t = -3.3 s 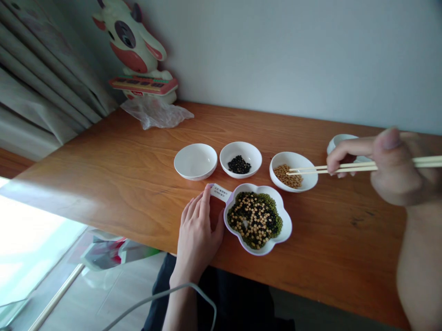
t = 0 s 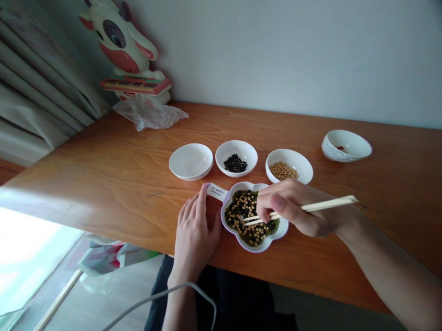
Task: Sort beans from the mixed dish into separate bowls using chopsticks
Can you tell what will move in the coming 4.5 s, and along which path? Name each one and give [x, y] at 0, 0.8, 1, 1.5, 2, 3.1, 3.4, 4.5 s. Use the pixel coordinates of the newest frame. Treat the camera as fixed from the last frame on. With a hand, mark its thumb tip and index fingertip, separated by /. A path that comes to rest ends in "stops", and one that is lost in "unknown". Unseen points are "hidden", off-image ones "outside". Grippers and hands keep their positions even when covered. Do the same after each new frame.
pair of light wooden chopsticks: [301, 210] [301, 208] [300, 208] [336, 187] [367, 158] [300, 211] [297, 211] [296, 211]
right hand: [272, 204]/[274, 227] [269, 202]/[273, 227] [269, 202]/[270, 225] [339, 162]/[303, 202] [371, 157]/[318, 181] [264, 205]/[266, 223] [265, 206]/[265, 225] [268, 205]/[264, 224]

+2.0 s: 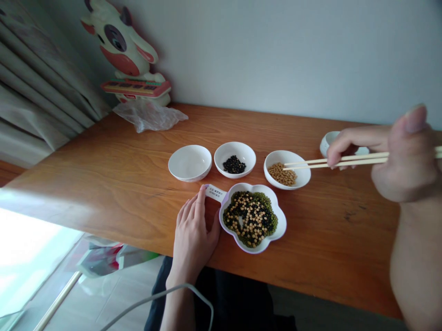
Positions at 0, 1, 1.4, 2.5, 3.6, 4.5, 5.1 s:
pair of light wooden chopsticks: [359, 159] [295, 211] [292, 211] [291, 212] [354, 159] [292, 213] [296, 200]
right hand: [362, 158]/[313, 182] [260, 205]/[262, 224] [261, 206]/[262, 226] [263, 205]/[261, 225] [381, 123]/[326, 163] [261, 207]/[260, 224] [266, 189]/[266, 213]

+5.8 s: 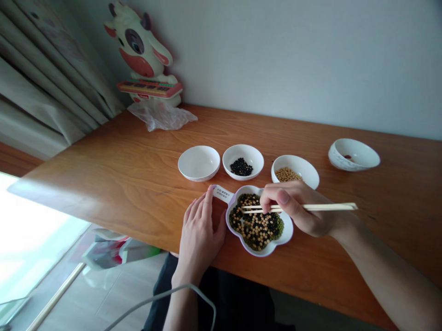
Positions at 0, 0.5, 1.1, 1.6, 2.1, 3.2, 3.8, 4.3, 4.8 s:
pair of light wooden chopsticks: [301, 208] [301, 207] [306, 207] [303, 205] [304, 203] [303, 200] [366, 163] [337, 200] [304, 200]
right hand: [276, 197]/[271, 218] [277, 196]/[271, 217] [285, 192]/[276, 217] [284, 193]/[273, 217] [287, 190]/[274, 216] [284, 185]/[273, 214] [400, 126]/[334, 169] [314, 183]/[291, 212] [282, 185]/[276, 213]

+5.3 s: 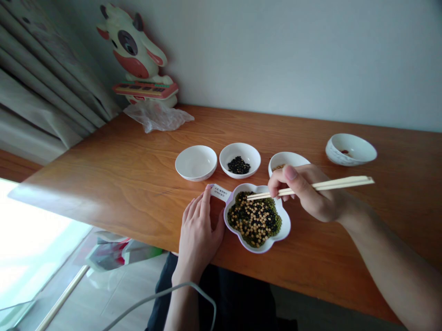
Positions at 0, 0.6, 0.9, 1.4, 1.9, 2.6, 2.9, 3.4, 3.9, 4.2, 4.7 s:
pair of light wooden chopsticks: [309, 188] [309, 183] [307, 183] [298, 195] [295, 201] [301, 200] [301, 200] [301, 200] [307, 196] [304, 190] [302, 185]
right hand: [282, 172]/[274, 202] [279, 172]/[283, 198] [277, 174]/[282, 200] [264, 185]/[268, 211] [260, 191]/[266, 216] [264, 193]/[276, 221] [263, 193]/[275, 221] [264, 192]/[276, 221] [269, 191]/[283, 221] [272, 176]/[270, 203] [273, 172]/[273, 198]

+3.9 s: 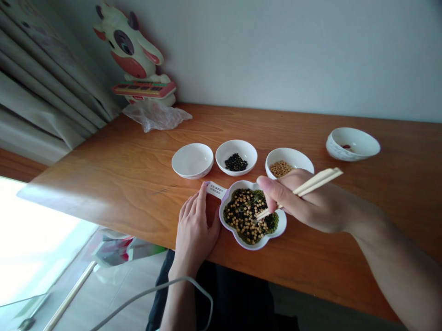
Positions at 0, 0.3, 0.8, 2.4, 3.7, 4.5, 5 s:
pair of light wooden chopsticks: [299, 192] [296, 186] [295, 181] [288, 186] [347, 150] [292, 186] [288, 186]
right hand: [259, 187]/[275, 217] [262, 172]/[263, 199] [265, 168]/[267, 195] [262, 170]/[263, 200] [375, 111]/[318, 156] [267, 170]/[265, 197] [263, 171]/[264, 198]

